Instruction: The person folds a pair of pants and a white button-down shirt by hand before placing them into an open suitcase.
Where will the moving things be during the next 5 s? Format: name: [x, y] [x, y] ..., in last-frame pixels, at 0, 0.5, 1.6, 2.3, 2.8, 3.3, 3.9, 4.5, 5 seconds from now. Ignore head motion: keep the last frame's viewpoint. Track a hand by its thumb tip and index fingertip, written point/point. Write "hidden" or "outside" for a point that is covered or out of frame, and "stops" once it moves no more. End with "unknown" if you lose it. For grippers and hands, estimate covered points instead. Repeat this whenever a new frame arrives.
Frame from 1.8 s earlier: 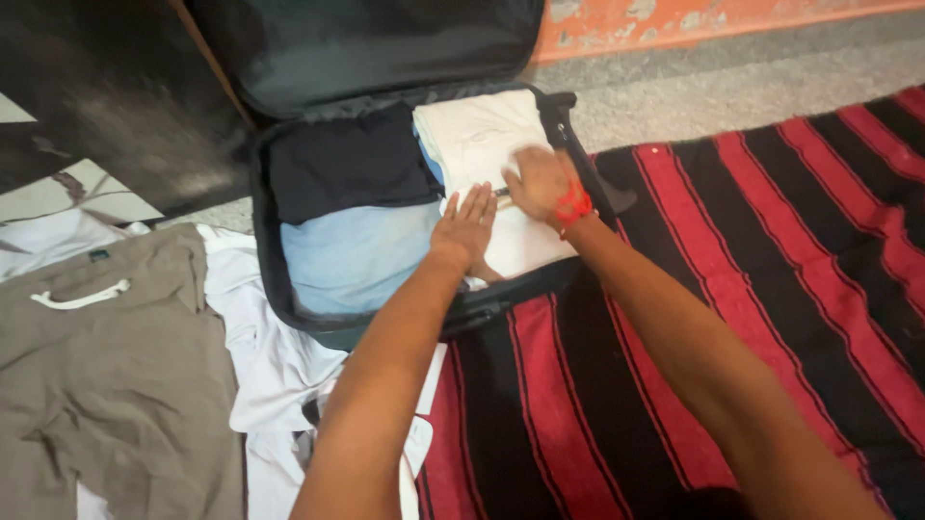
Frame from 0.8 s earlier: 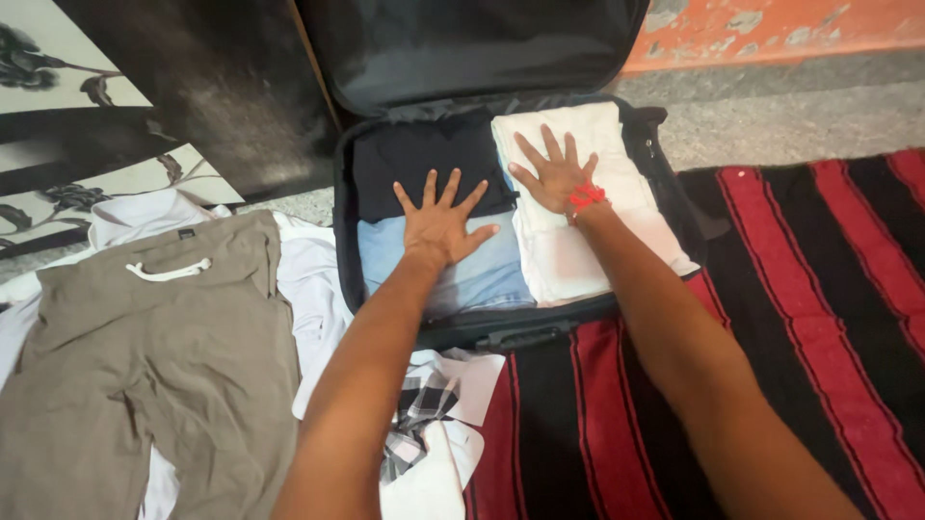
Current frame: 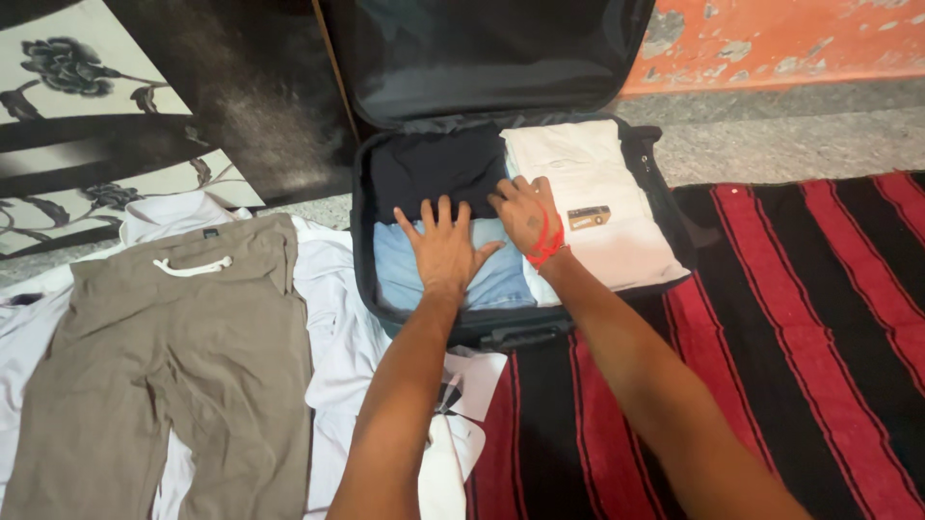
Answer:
khaki drawstring pants: [171, 361] [171, 361] [171, 361] [171, 361] [202, 360] [272, 464] [291, 424] [296, 430] [316, 439]
left hand: [500, 247]/[462, 204] [504, 235]/[462, 203] [466, 340]/[440, 276] [314, 427]/[311, 417] [361, 460]/[349, 446] outside outside outside [330, 502]/[338, 469]
right hand: [502, 209]/[492, 197] [457, 165]/[455, 125] [501, 299]/[510, 261] [535, 422]/[529, 379] [523, 453]/[512, 407] [487, 503]/[475, 484] outside/[496, 519] [484, 512]/[466, 499] [472, 485]/[455, 469]

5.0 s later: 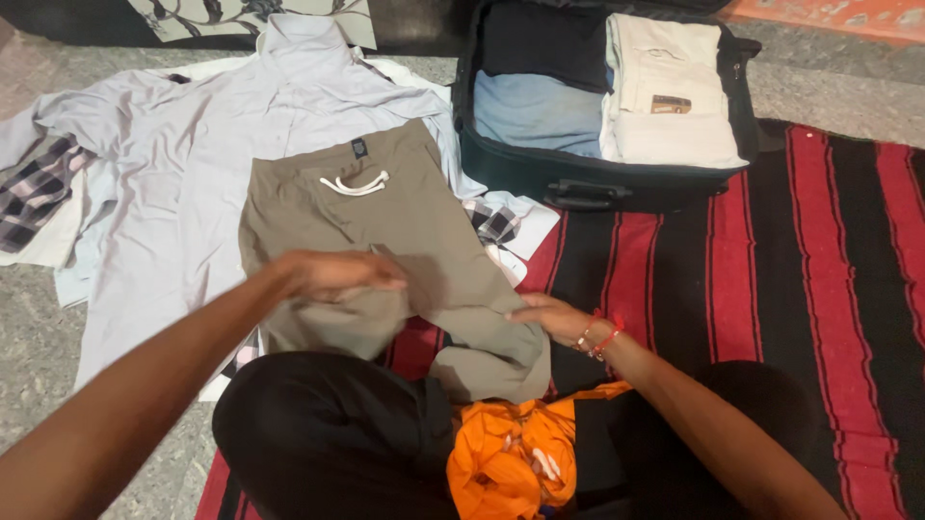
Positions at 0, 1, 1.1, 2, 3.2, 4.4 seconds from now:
khaki drawstring pants: [383, 253] [404, 259] [418, 260] [464, 254] [449, 280] [452, 281]
left hand: [397, 284]/[398, 278] [305, 234]/[302, 239] [317, 241]/[315, 247] [300, 284]/[292, 279] [408, 213]/[411, 197] [350, 270]/[324, 249]
right hand: [507, 315]/[491, 309] [528, 327]/[522, 313] [549, 286]/[545, 271] [690, 266]/[681, 259] [690, 214]/[688, 215] [688, 307]/[678, 308]

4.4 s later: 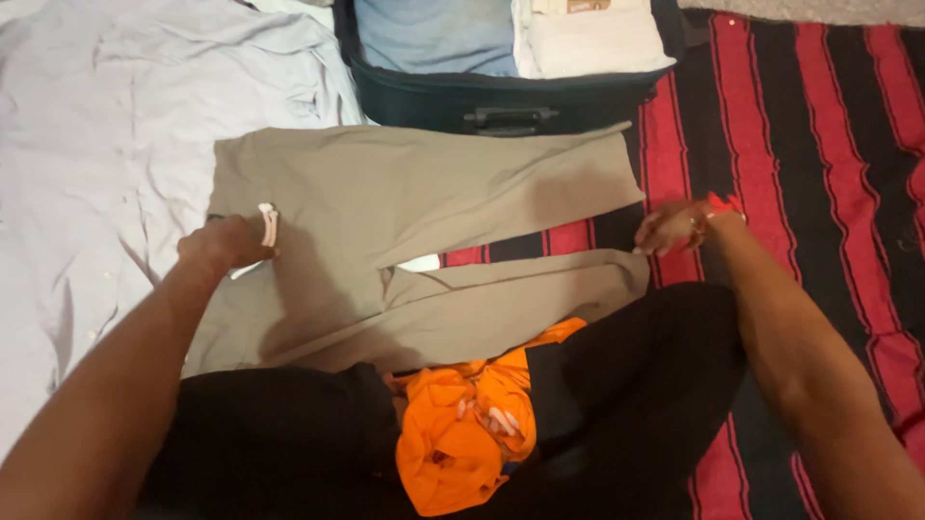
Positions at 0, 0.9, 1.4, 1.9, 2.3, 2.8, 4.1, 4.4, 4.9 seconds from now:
khaki drawstring pants: [397, 246] [410, 240] [416, 234] [415, 238] [406, 245] [414, 247] [419, 229] [411, 230] [420, 266]
left hand: [276, 249]/[238, 228] [227, 235]/[199, 229] [366, 261]/[356, 248] [236, 345]/[245, 338] [260, 384]/[253, 391] [253, 328]/[235, 338] [256, 159]/[258, 113] [243, 141]/[240, 117] [217, 345]/[238, 312]
right hand: [647, 240]/[636, 242] [627, 232]/[651, 244] [624, 236]/[625, 236] [660, 297]/[658, 299] [687, 288]/[690, 292] [669, 229]/[672, 230] [596, 120]/[624, 93] [605, 121]/[610, 119] [672, 252]/[665, 235]

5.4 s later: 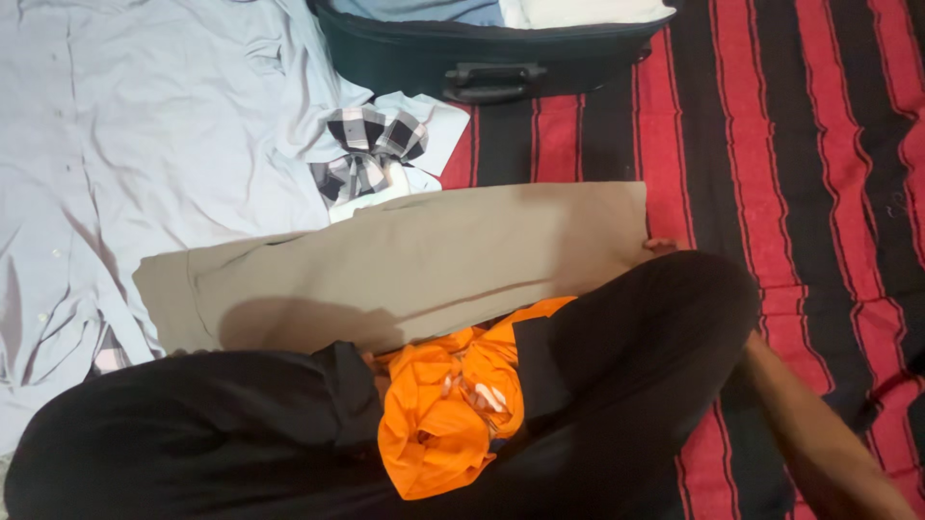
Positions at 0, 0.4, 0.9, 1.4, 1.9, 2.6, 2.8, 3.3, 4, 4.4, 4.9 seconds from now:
khaki drawstring pants: [405, 267] [408, 265] [403, 243] [404, 195] [404, 221] [404, 213] [411, 216] [412, 213] [415, 212] [422, 217] [422, 214]
left hand: [222, 361]/[182, 316] [183, 282]/[145, 284] [143, 230]/[134, 226] [209, 261]/[190, 271] [201, 293]/[199, 301] [254, 301]/[241, 219] [261, 304]/[229, 221] [264, 312]/[215, 216] [206, 238]/[167, 193] [266, 185]/[253, 162] [369, 130]/[370, 123]
right hand: [669, 285]/[664, 271] [646, 211]/[645, 221] [659, 176]/[660, 165] [638, 194]/[640, 188] [632, 218]/[656, 207] [390, 114]/[405, 108] [358, 141]/[384, 136] [399, 88]/[395, 80] [627, 195]/[616, 147] [623, 171]/[613, 140] [568, 160]/[558, 143]

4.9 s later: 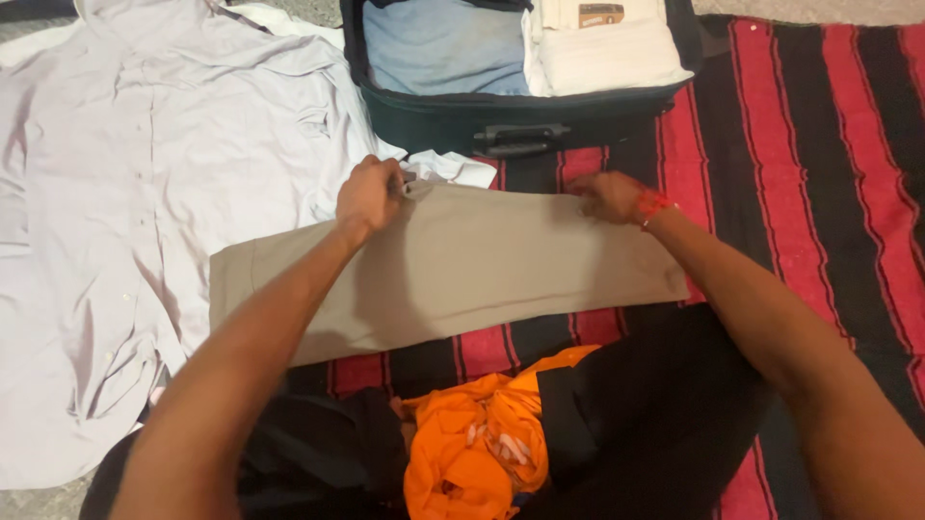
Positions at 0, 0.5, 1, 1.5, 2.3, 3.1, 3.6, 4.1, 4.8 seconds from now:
khaki drawstring pants: [445, 263] [439, 280] [430, 285] [440, 281] [439, 290] [438, 280] [427, 285] [421, 288] [426, 283]
left hand: [395, 190]/[397, 183] [387, 280]/[409, 259] [383, 284]/[410, 252] [404, 337]/[405, 269] [260, 265]/[264, 240] [240, 270]/[245, 285] [309, 271]/[302, 236] [515, 298]/[506, 253] [593, 282]/[578, 240]
right hand: [586, 209]/[576, 192] [634, 227]/[612, 205] [668, 226]/[650, 214] [670, 274]/[649, 226] [415, 295]/[395, 270] [417, 308]/[396, 267] [505, 246]/[498, 237] [643, 221]/[652, 220] [629, 207]/[623, 193]

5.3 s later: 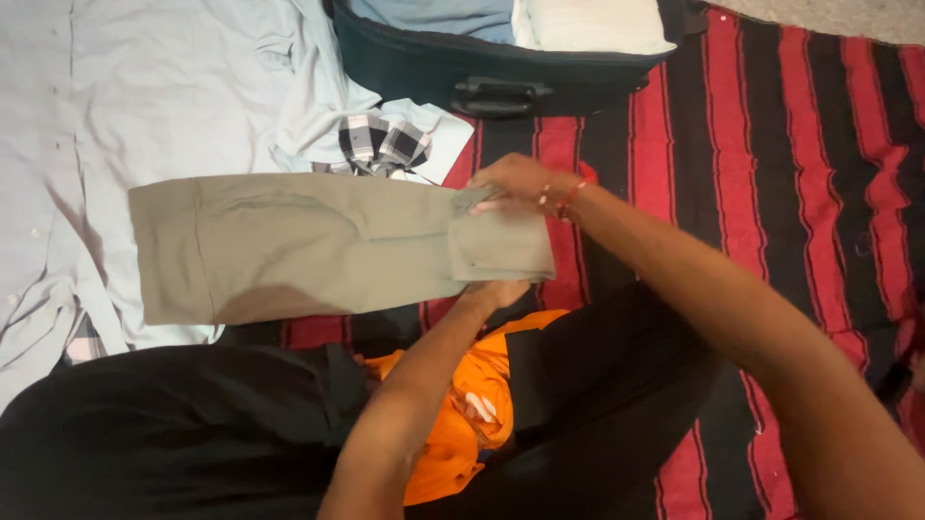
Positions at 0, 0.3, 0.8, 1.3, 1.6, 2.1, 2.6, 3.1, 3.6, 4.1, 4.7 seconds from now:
khaki drawstring pants: [347, 246] [346, 247] [343, 236] [356, 240] [400, 240] [413, 245] [400, 251] [399, 248] [411, 246] [452, 233] [403, 237]
left hand: [530, 269]/[529, 260] [526, 267]/[521, 248] [526, 301]/[515, 289] [460, 249]/[452, 204] [497, 242]/[485, 202] [515, 233]/[513, 209] [432, 207]/[441, 212] [428, 218]/[405, 202] [430, 215]/[406, 198] [454, 169]/[478, 187] [391, 187]/[352, 189]
right hand: [482, 213]/[478, 195] [455, 205]/[453, 206] [448, 189]/[443, 177] [531, 217]/[529, 219] [570, 200]/[575, 199] [499, 211]/[527, 179] [444, 233]/[442, 208] [469, 242]/[459, 208] [510, 225]/[519, 221] [502, 213]/[528, 178] [404, 243]/[414, 193]

